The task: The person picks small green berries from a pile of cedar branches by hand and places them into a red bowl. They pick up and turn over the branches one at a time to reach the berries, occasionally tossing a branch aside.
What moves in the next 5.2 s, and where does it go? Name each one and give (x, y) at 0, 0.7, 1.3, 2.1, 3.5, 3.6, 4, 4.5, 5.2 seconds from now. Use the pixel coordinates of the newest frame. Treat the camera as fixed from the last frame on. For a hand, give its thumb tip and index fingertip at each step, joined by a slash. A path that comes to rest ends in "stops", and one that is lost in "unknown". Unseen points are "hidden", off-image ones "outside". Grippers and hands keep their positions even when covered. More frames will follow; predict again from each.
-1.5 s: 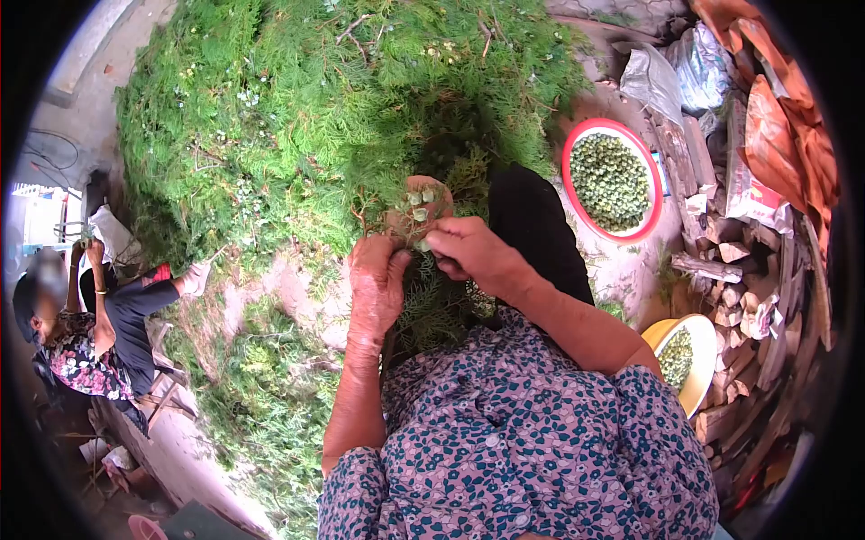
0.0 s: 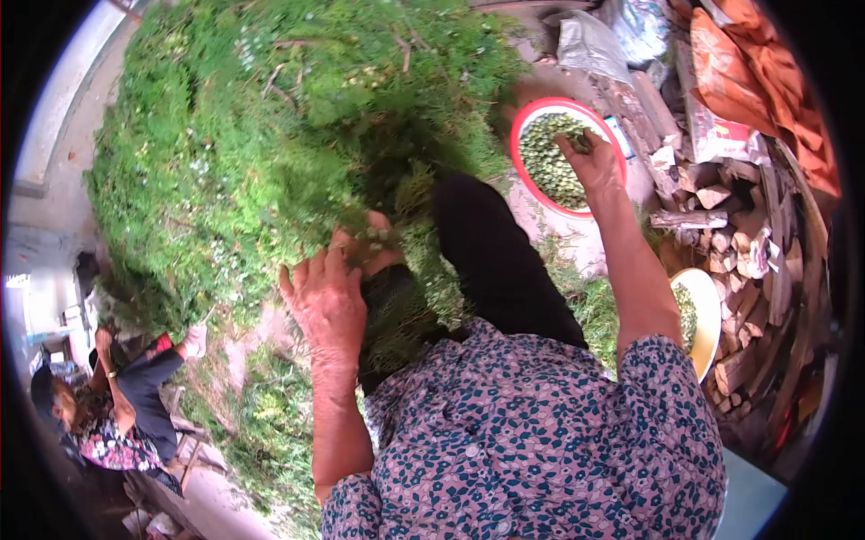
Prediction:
forked cedar branch with long curved stem: (385, 283) (379, 286) (378, 290) (381, 294) (380, 296) (379, 297) (382, 296) (386, 286) (365, 312)
left hand: (357, 267)/(343, 247) (349, 259)/(349, 250) (361, 266)/(360, 258) (359, 270)/(356, 257) (353, 272)/(353, 259) (352, 272)/(355, 262) (358, 274)/(361, 267) (353, 266)/(344, 249) (354, 385)/(318, 363)
right hand: (577, 131)/(570, 130) (525, 136)/(516, 132) (371, 253)/(363, 235) (371, 252)/(368, 238) (373, 268)/(366, 266) (371, 261)/(362, 259) (368, 266)/(358, 257) (477, 159)/(460, 161) (613, 119)/(605, 118)

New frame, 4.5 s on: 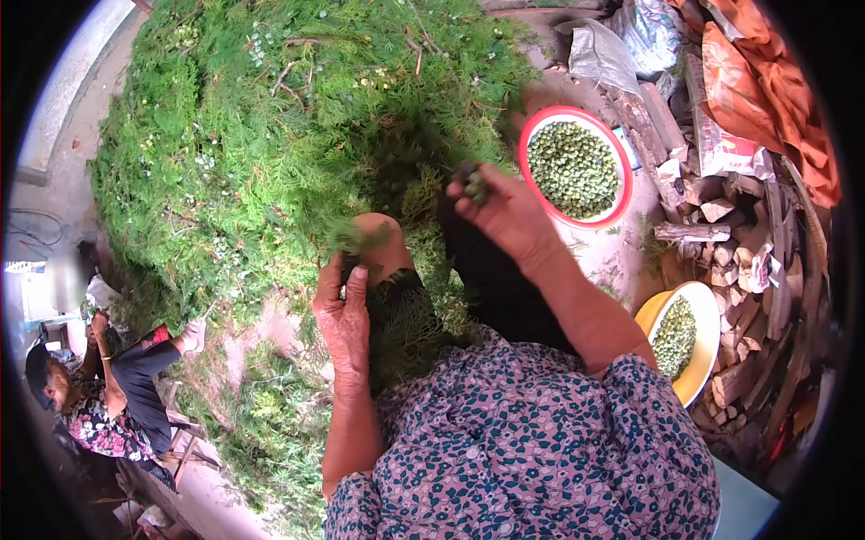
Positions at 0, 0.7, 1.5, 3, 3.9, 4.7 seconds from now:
forked cedar branch with long curved stem: (392, 290) (369, 315) (218, 267) (155, 240) (205, 240) (256, 209)
left hand: (360, 269)/(352, 252) (356, 388)/(320, 364) (249, 330)/(227, 324) (228, 262)/(244, 273) (254, 273)/(258, 264) (294, 274)/(299, 301)
right hand: (489, 167)/(472, 168) (621, 131)/(614, 129) (488, 143)/(479, 142) (278, 302)/(260, 283) (307, 292)/(285, 272) (300, 164)/(286, 146)

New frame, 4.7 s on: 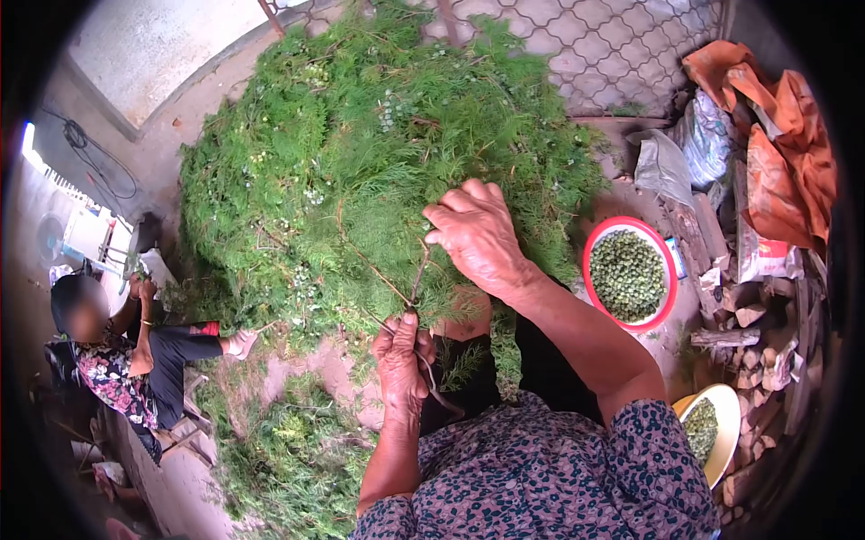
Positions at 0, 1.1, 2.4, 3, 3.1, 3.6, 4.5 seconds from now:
forked cedar branch with long curved stem: (395, 256) (359, 267) hidden hidden hidden hidden hidden
bushy cedar branch with berry clusters: hidden hidden hidden hidden hidden (487, 275) (468, 165)
left hand: (407, 313)/(404, 335) (350, 336)/(361, 352) (283, 340)/(288, 337) (389, 210)/(395, 208) (368, 218)/(375, 215) (377, 208)/(384, 206) (454, 217)/(451, 208)
right hand: (438, 234)/(433, 219) (629, 225)/(622, 222) (570, 228)/(565, 239) (536, 255)/(536, 263) (520, 257)/(518, 261) (497, 304)/(493, 293) (464, 148)/(461, 138)

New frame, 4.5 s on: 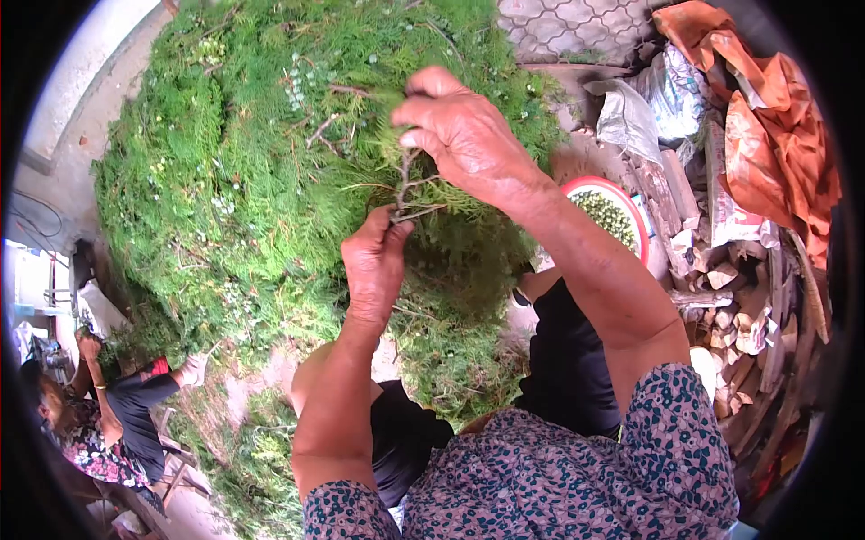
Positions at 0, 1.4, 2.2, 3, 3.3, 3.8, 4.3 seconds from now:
bushy cedar branch with berry clusters: (419, 155) (351, 160) (339, 169) (255, 181) (299, 168) (352, 164) (344, 182)
small cedar sprig with brown stem: hidden (415, 161) (418, 127) (421, 133) (411, 151) hidden hidden
left hand: (403, 226)/(397, 214) (320, 192)/(318, 192) (299, 195)/(301, 201) (262, 210)/(269, 215) (309, 200)/(312, 207) (345, 207)/(343, 204) (347, 186)/(343, 186)
right hand: (413, 136)/(407, 120) (440, 165)/(442, 167) (437, 137)/(432, 138) (467, 137)/(471, 133) (393, 209)/(390, 197) (382, 212)/(377, 205) (377, 230)/(379, 218)

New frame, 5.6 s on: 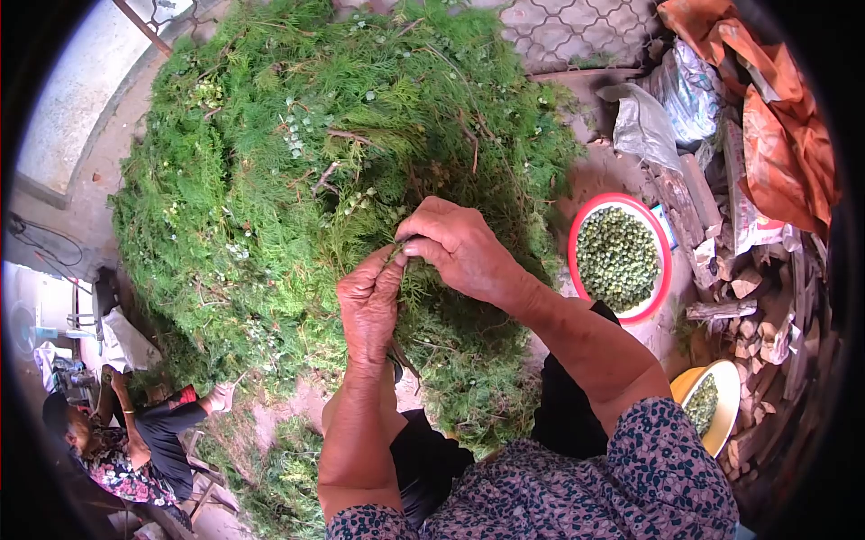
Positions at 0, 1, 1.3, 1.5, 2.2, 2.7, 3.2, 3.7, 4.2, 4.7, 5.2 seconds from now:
handful of green berries: hidden (425, 208) (421, 221) (419, 230) (434, 227) (435, 234) (436, 240) hidden hidden hidden hidden
left hand: (401, 258)/(398, 246) (388, 255)/(391, 254) (392, 254)/(394, 252) (387, 252)/(388, 257) (383, 260)/(385, 250) (384, 256)/(385, 249) (363, 254)/(367, 250) (366, 263)/(366, 253) (396, 261)/(391, 259) (397, 264)/(394, 259) (403, 264)/(401, 248)
right hand: (411, 247)/(404, 230) (426, 220)/(417, 206) (412, 256)/(402, 229) (414, 265)/(402, 233) (425, 210)/(415, 214) (406, 254)/(401, 244) (423, 215)/(418, 217) (406, 243)/(394, 225) (423, 219)/(413, 221) (404, 246)/(400, 231) (413, 228)/(412, 235)

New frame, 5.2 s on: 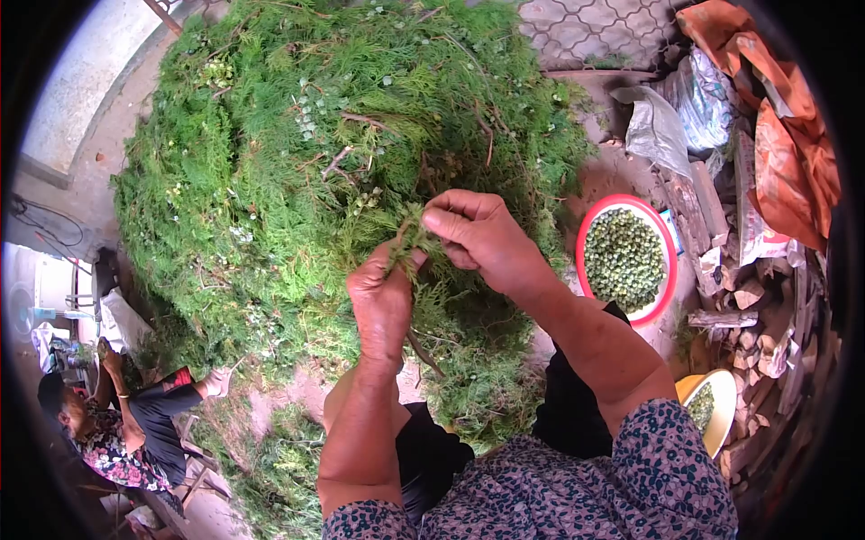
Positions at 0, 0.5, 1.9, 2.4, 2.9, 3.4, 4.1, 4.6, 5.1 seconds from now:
bushy cedar branch with berry clusters: (392, 247) (388, 244) (394, 246) (399, 245) (411, 252) (410, 252) (403, 243) (400, 242) (394, 241)
handful of green berries: hidden hidden hidden hidden (479, 228) (482, 225) (486, 221) (467, 241) hidden
left hand: (417, 254)/(415, 237) (413, 247)/(413, 243) (423, 253)/(421, 253) (422, 256)/(417, 250) (417, 266)/(413, 248) (414, 270)/(407, 248) (413, 251)/(410, 253) (416, 247)/(415, 250) (395, 248)/(389, 246)
right hand: (431, 218)/(428, 224) (419, 245)/(425, 233) (435, 227)/(434, 224) (436, 227)/(427, 219) (456, 200)/(444, 196) (436, 237)/(420, 226) (469, 188)/(462, 185) (441, 213)/(439, 222) (440, 222)/(436, 226)

